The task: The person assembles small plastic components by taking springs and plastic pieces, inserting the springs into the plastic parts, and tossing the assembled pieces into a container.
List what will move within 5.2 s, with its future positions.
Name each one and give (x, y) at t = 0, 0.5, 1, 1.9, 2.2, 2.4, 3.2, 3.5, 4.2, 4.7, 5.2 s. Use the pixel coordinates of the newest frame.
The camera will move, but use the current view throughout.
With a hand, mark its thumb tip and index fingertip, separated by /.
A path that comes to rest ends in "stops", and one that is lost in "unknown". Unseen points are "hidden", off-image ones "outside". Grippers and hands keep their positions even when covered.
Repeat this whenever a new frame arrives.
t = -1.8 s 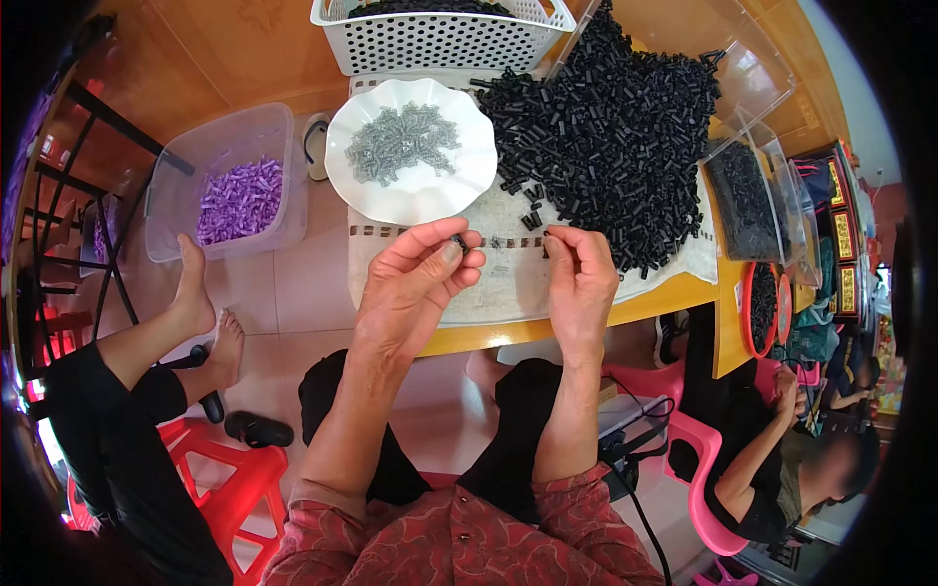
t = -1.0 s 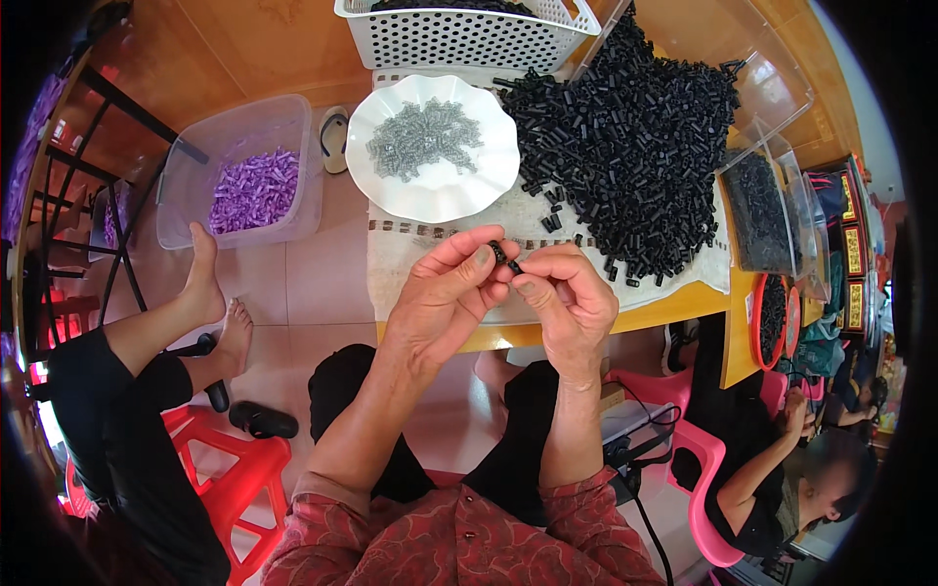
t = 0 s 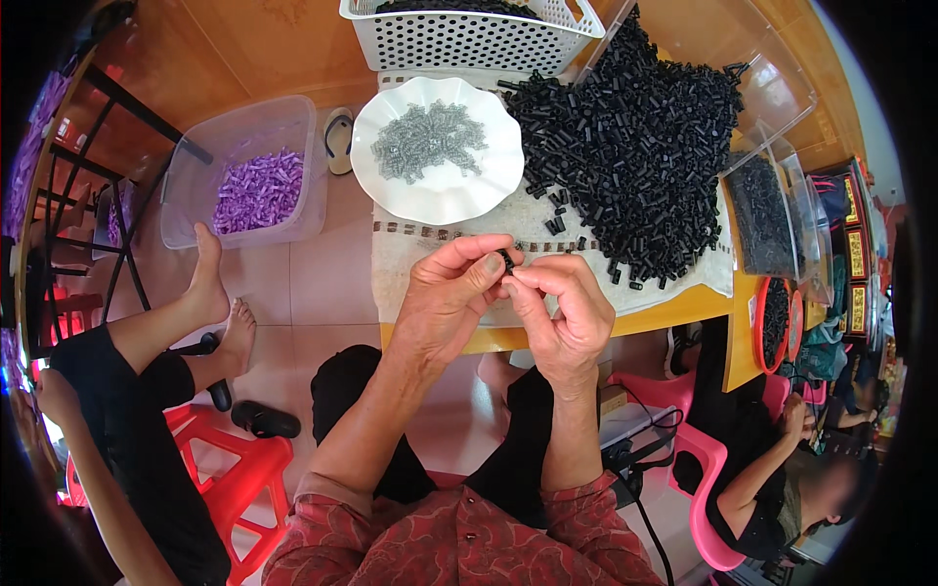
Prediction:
black plastic clip half: (504, 259) (512, 267) (507, 273) (502, 258) (505, 262) (508, 266) (507, 275) (516, 270) (518, 281) (523, 272) hidden
left hand: (488, 261)/(502, 238) (497, 267)/(510, 247) (496, 266)/(508, 227) (485, 258)/(495, 233) (489, 261)/(500, 237) (492, 261)/(504, 240) (498, 267)/(508, 233) (507, 276)/(519, 235) (512, 315)/(522, 252) (513, 292)/(525, 239) (500, 273)/(511, 250)
right hand: (511, 281)/(525, 273) (511, 283)/(529, 276) (497, 288)/(522, 247) (505, 278)/(522, 270) (507, 280)/(524, 273) (508, 280)/(526, 277) (500, 289)/(522, 255) (506, 287)/(531, 254) (513, 291)/(539, 268) (518, 284)/(549, 251) (512, 282)/(519, 256)

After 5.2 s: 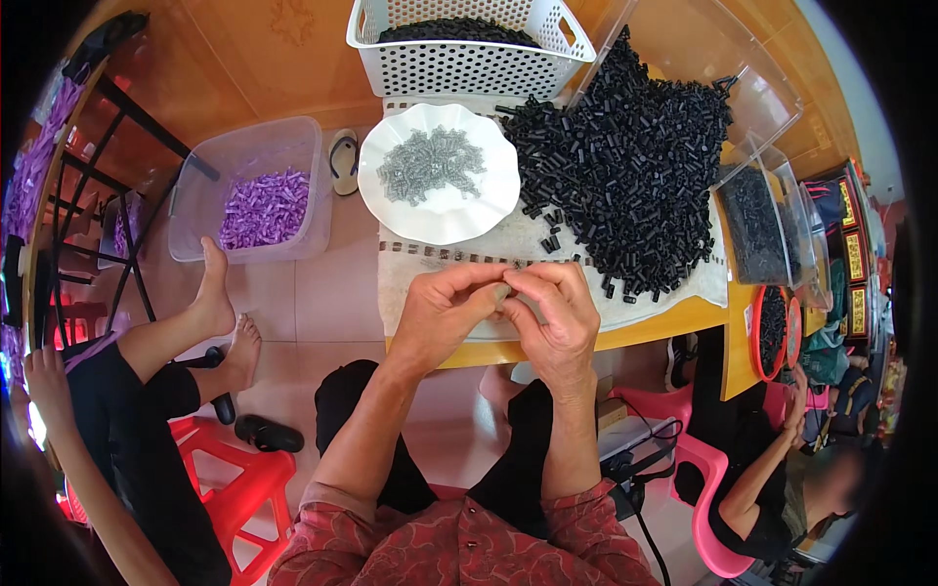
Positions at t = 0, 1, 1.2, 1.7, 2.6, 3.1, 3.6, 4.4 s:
black plastic clip half: hidden (564, 274) (564, 274) (564, 274) (544, 275) (533, 276) (518, 282) (533, 289)
left hand: (497, 289)/(508, 267) (499, 39)/(498, 46) (484, 196)/(481, 196) (514, 294)/(518, 285) (508, 291)/(511, 275) (500, 287)/(506, 276) (501, 287)/(508, 269) (521, 294)/(526, 282)
right hand: (509, 298)/(515, 273) (580, 257)/(587, 245) (576, 263)/(580, 253) (608, 268)/(611, 257) (553, 260)/(553, 245) (542, 284)/(545, 272) (528, 289)/(530, 276) (568, 276)/(571, 272)

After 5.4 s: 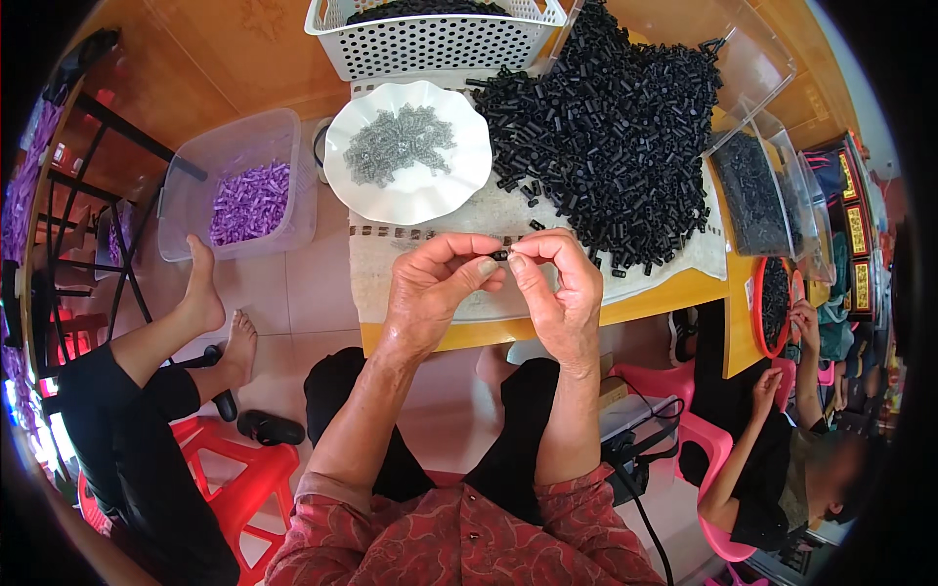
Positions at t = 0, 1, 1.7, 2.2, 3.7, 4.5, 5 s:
black plastic clip half: (498, 255) (500, 268) (479, 255) stops
black plastic clip half: hidden hidden (549, 248) (545, 249) (502, 262) (484, 261) (481, 261)
left hand: (486, 262)/(493, 244) (483, 268)/(494, 249) (462, 252)/(477, 236) stops
right hand: (518, 258)/(522, 252) (509, 276)/(514, 253) (586, 241)/(590, 227) (543, 256)/(553, 253) (508, 274)/(514, 260) (490, 271)/(499, 260) (485, 271)/(500, 265)

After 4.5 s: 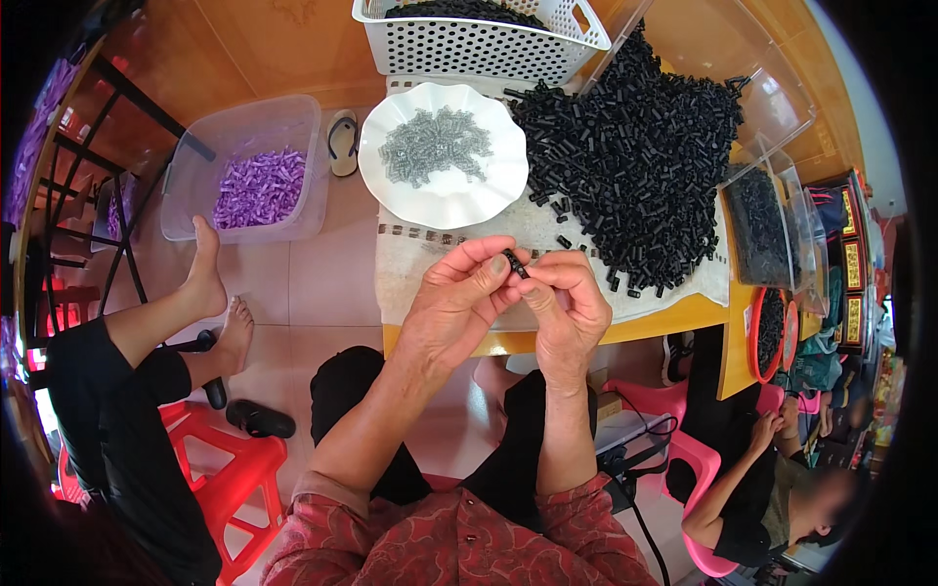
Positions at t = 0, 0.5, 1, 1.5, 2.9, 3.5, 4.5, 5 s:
black plastic clip half: (511, 259) (512, 260) (513, 264) (509, 264) (507, 260) (511, 264) (513, 276) (516, 278)
right hand: (521, 282)/(531, 272) (517, 282)/(531, 276) (516, 281)/(536, 279) (510, 281)/(530, 278) (515, 277)/(530, 273) (515, 279)/(532, 279) (508, 289)/(538, 273) (503, 293)/(529, 257)

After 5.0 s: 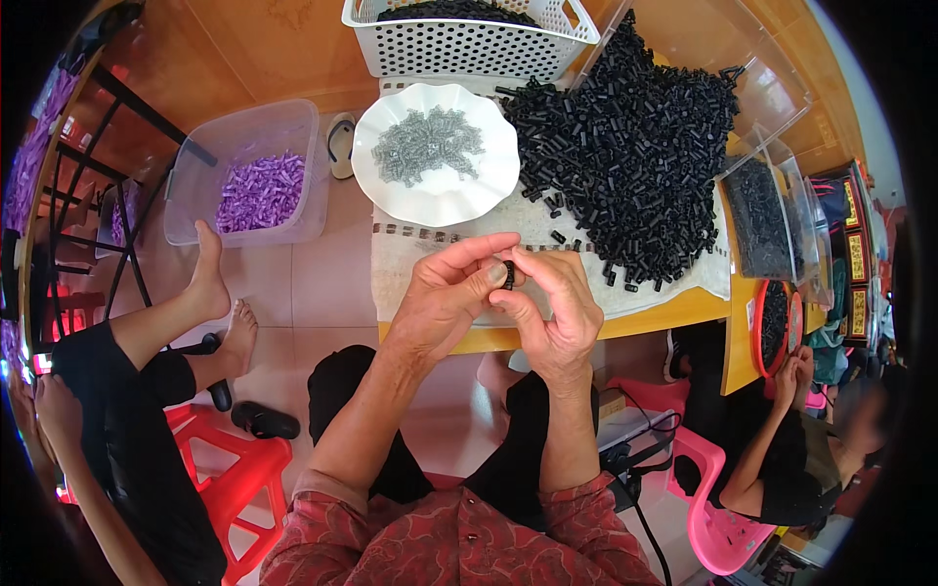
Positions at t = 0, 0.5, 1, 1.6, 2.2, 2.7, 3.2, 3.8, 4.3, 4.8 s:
black plastic clip half: (557, 236) (557, 236) (557, 236) (557, 236) (557, 236) (554, 239) (516, 264) (386, 210) (364, 203) (371, 204)
left hand: (498, 268)/(507, 227) (515, 307)/(522, 249) (502, 266)/(512, 231) outside (485, 231)/(487, 219) (500, 263)/(504, 252) (510, 267)/(521, 254) (377, 211)/(399, 182) (350, 204)/(375, 183) (365, 209)/(382, 184)
right hand: (496, 289)/(520, 253) (509, 290)/(535, 266) (506, 283)/(526, 247) (603, 248)/(615, 233) (576, 253)/(580, 243) (564, 250)/(567, 239) (529, 274)/(529, 264) (509, 264)/(510, 257) (425, 281)/(417, 257) (506, 251)/(510, 252)

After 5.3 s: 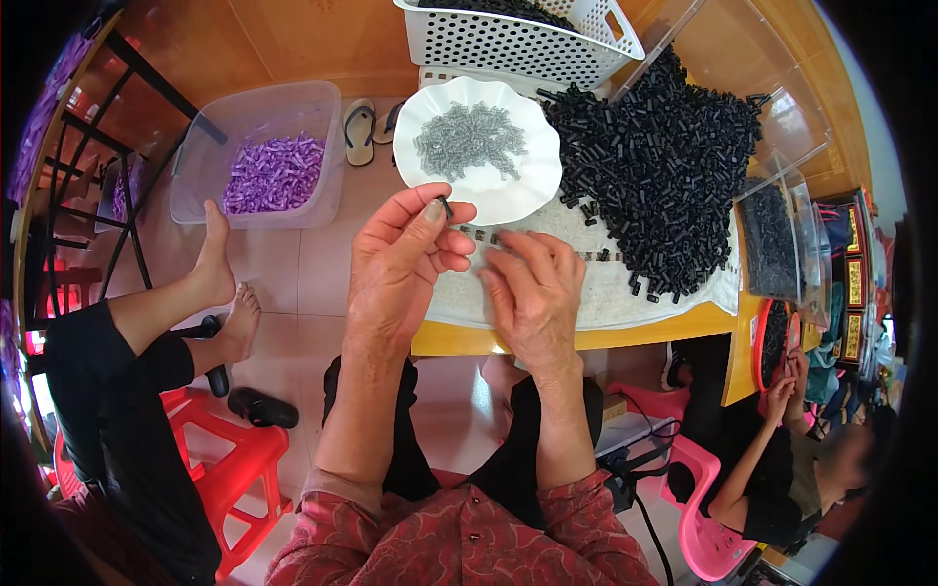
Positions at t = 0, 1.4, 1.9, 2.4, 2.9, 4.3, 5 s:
black plastic clip half: (444, 207) (530, 254) (532, 251) (543, 258) stops
left hand: (431, 207)/(444, 187) (521, 265)/(532, 241) (520, 258)/(532, 240) (526, 261)/(537, 242) (530, 263)/(541, 254) (513, 251)/(533, 242) (523, 263)/(538, 240)
right hand: (500, 272)/(503, 255) (551, 242)/(551, 240) (574, 261)/(578, 250) (562, 268)/(561, 262) (554, 273)/(556, 267) (626, 261)/(630, 246) (590, 269)/(592, 253)

